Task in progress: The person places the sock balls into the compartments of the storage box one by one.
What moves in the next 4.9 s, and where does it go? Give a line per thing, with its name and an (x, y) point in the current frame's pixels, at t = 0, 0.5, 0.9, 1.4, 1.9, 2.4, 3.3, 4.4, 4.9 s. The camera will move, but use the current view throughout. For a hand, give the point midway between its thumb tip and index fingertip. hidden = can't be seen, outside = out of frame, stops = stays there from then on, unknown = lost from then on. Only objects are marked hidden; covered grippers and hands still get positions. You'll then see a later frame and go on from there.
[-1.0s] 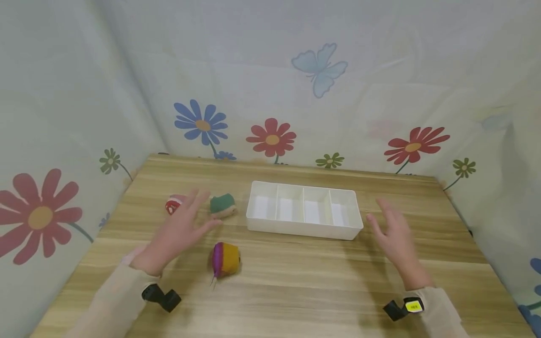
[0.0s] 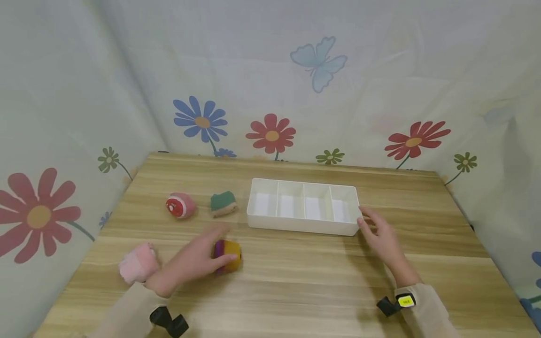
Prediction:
yellow and purple sock ball: (227, 255) (228, 255) (229, 257) (226, 248) (226, 239) (228, 225) (235, 209) (253, 195) (259, 193)
left hand: (230, 239) (231, 250) (231, 255) (229, 245) (229, 235) (231, 221) (239, 209) (255, 195) (261, 193)

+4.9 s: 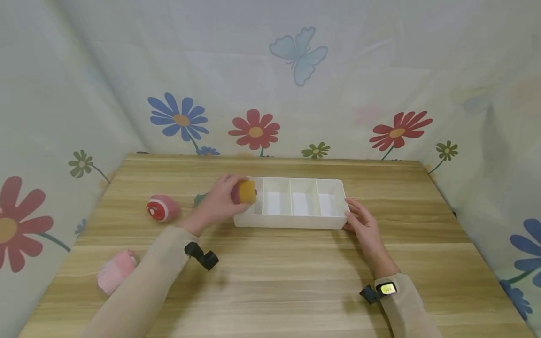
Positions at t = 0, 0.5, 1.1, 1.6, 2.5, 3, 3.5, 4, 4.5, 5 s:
yellow and purple sock ball: (243, 192) (248, 193) (250, 202) stops
left hand: (245, 193) (250, 193) (249, 195) (241, 191) (222, 192) (216, 198) (211, 205) (211, 208) (212, 206) (212, 197)

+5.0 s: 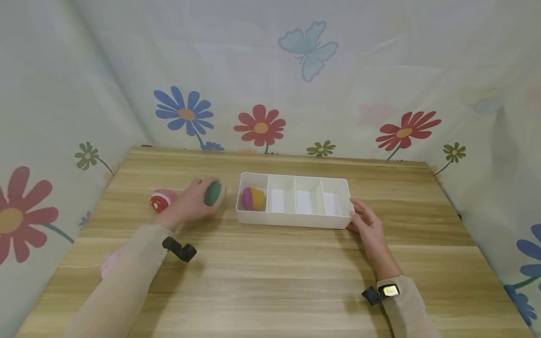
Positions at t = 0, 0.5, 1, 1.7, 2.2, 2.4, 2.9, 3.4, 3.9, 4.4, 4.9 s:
green and tan sock ball: (214, 193) (217, 189) (224, 186) (236, 184) (247, 184) (250, 183) (259, 185) (269, 186) (278, 187) (282, 189) (283, 196)
left hand: (216, 193) (218, 186) (225, 184) (236, 183) (247, 183) (250, 183) (259, 184) (270, 185) (278, 186) (281, 187) (276, 187)

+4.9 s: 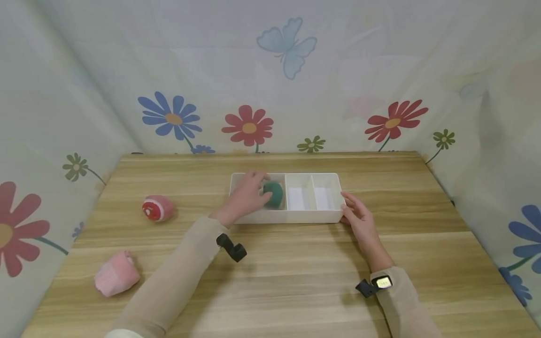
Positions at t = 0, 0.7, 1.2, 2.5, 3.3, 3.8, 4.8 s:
left hand: (266, 186) (260, 185) (249, 187) (223, 193) (205, 201) (197, 206) (171, 217)

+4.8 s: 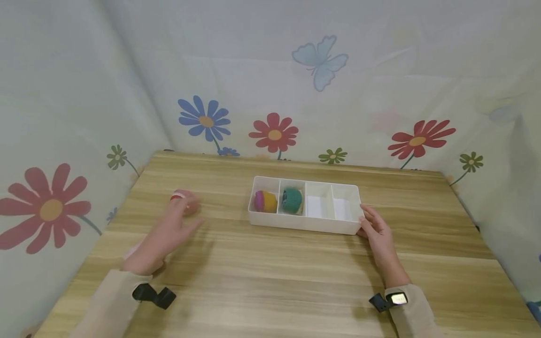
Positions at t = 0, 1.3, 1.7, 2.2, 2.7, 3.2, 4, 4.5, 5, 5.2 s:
light pink sock ball: (135, 253) (135, 253) (135, 253) (146, 255) (148, 255) (151, 245) (167, 232) (181, 226) (194, 222) (201, 219)
left hand: (198, 210) (165, 225) (154, 233) (155, 246) (158, 248) (158, 238) (174, 225) (187, 221) (201, 218) (207, 215)

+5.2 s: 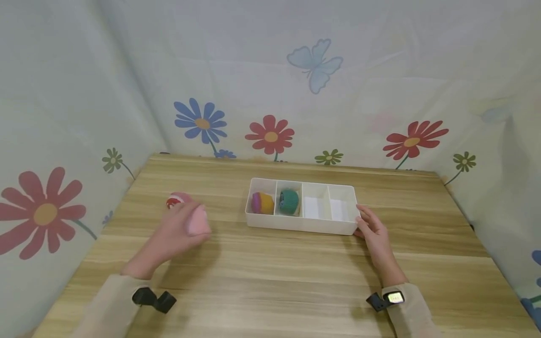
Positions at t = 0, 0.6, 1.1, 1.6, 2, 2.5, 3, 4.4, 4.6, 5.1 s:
light pink sock ball: (197, 221) (210, 214) (222, 208) (235, 204) (248, 201) (262, 197) (274, 194) (304, 190) (310, 192) (319, 195)
left hand: (204, 217) (217, 209) (229, 205) (242, 200) (253, 198) (266, 196) (279, 193) (307, 190) (312, 191) (321, 195)

